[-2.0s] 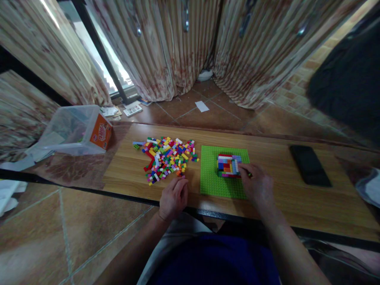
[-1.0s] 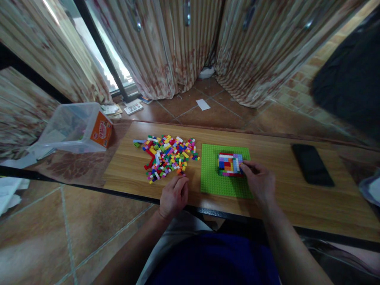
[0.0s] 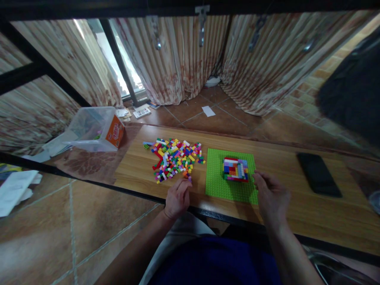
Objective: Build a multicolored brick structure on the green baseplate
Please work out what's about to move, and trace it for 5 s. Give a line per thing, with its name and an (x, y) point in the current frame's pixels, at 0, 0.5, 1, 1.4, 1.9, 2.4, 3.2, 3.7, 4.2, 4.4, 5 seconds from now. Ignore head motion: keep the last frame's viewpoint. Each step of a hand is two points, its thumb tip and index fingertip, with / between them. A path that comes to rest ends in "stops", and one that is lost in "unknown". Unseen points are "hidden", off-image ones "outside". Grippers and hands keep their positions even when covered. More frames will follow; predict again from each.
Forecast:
small purple brick: (190, 178) (189, 180) (198, 181) (237, 187) (251, 178) (248, 173) stops
left hand: (187, 188)/(193, 188) (184, 190)/(189, 196) (185, 189)/(190, 194) (187, 188)/(193, 192) stops
right hand: (254, 175)/(252, 173) (192, 184)/(193, 182) (199, 181)/(198, 183) (238, 189)/(236, 186) (253, 180)/(251, 178) (251, 175)/(247, 173) (253, 170)/(249, 169) (245, 166)/(245, 167) (253, 166)/(249, 168) (264, 170)/(257, 172) (215, 178)/(209, 177)

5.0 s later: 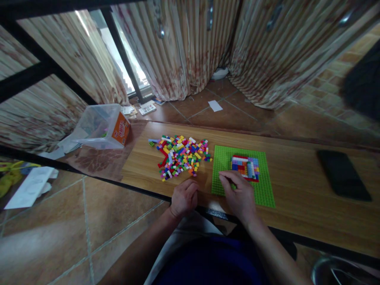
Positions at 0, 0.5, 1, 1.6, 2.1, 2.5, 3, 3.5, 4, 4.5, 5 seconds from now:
small orange brick: (191, 173) (191, 173) (191, 173) (194, 171) (195, 177) (197, 179) (196, 178) (237, 189) (267, 179) (257, 175) (256, 177)
second small orange brick: hidden hidden (190, 173) (193, 172) (194, 178) (195, 180) (194, 179) (196, 177) (199, 177) stops
left hand: (195, 189)/(200, 192) (196, 189)/(201, 192) (196, 190)/(200, 193) (195, 187)/(199, 189) (195, 181)/(195, 179) (194, 182)/(197, 178) (193, 180)/(195, 181) (197, 180)/(200, 177) stops
right hand: (223, 177)/(217, 176) (212, 183)/(206, 181) (195, 175)/(190, 172) (197, 170)/(195, 171) (198, 178)/(198, 178) (195, 182)/(195, 177) (199, 180)/(193, 179) (235, 192)/(233, 185) (266, 181)/(264, 179) (258, 176)/(256, 173) (262, 170)/(260, 168)

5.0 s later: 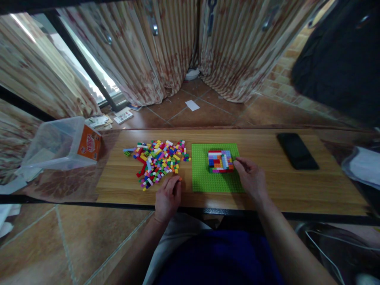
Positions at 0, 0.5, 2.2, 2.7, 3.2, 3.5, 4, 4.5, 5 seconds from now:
lime green brick: (128, 154) (128, 154) hidden hidden (132, 157) (136, 160) (150, 166) (219, 187) (221, 187)
left hand: (180, 183)/(181, 177) (180, 184)/(182, 178) (133, 163)/(129, 157) (120, 158)/(121, 147) (130, 159)/(134, 155) (134, 163)/(138, 158) (151, 164)/(152, 162) (218, 185)/(218, 184) (223, 188)/(221, 182)

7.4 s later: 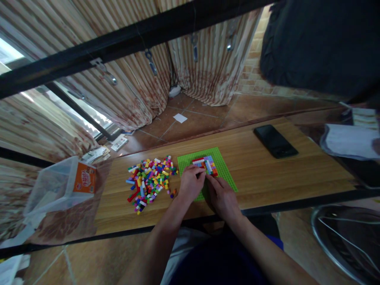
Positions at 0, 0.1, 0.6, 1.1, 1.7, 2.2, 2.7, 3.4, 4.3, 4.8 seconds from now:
yellow brick: hidden hidden hidden hidden hidden hidden hidden hidden (165, 187) (209, 180)
left hand: (204, 172)/(208, 173) (204, 172)/(208, 173) (205, 174)/(206, 177) (179, 199)/(182, 191) (139, 220)/(135, 211) (147, 215)/(144, 203) (149, 212)/(147, 198) (149, 205)/(148, 197) stops
right hand: (211, 186)/(204, 175) (211, 185)/(204, 175) (212, 185)/(205, 176) (224, 197)/(219, 191) (179, 211)/(175, 209) (165, 200)/(163, 198) (168, 174)/(170, 174) (168, 174)/(168, 176) (179, 186)/(176, 186) (218, 178)/(217, 178)

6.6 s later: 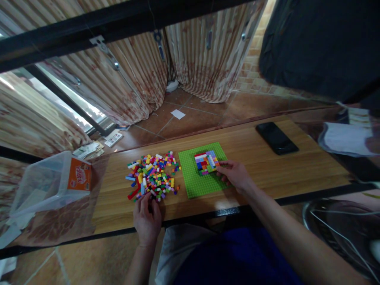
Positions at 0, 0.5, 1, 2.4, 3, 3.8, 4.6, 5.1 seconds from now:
green baseplate with brick structure: (204, 169) (204, 169) (214, 168) (216, 177) stops
yellow brick: (214, 169) (224, 173) (224, 173) hidden hidden hidden hidden hidden
left hand: (153, 201)/(152, 193) (152, 201)/(151, 194) (153, 201)/(152, 194) (155, 200)/(152, 194) (155, 202)/(154, 194) (156, 205)/(155, 195) (154, 204)/(154, 195) (144, 198)/(142, 190)
right hand: (215, 168)/(216, 165) (221, 176)/(221, 170) (243, 175)/(235, 177) (209, 154)/(208, 143) (196, 165)/(198, 155) (199, 164)/(200, 157) (190, 173)/(192, 164) (195, 167)/(198, 162)

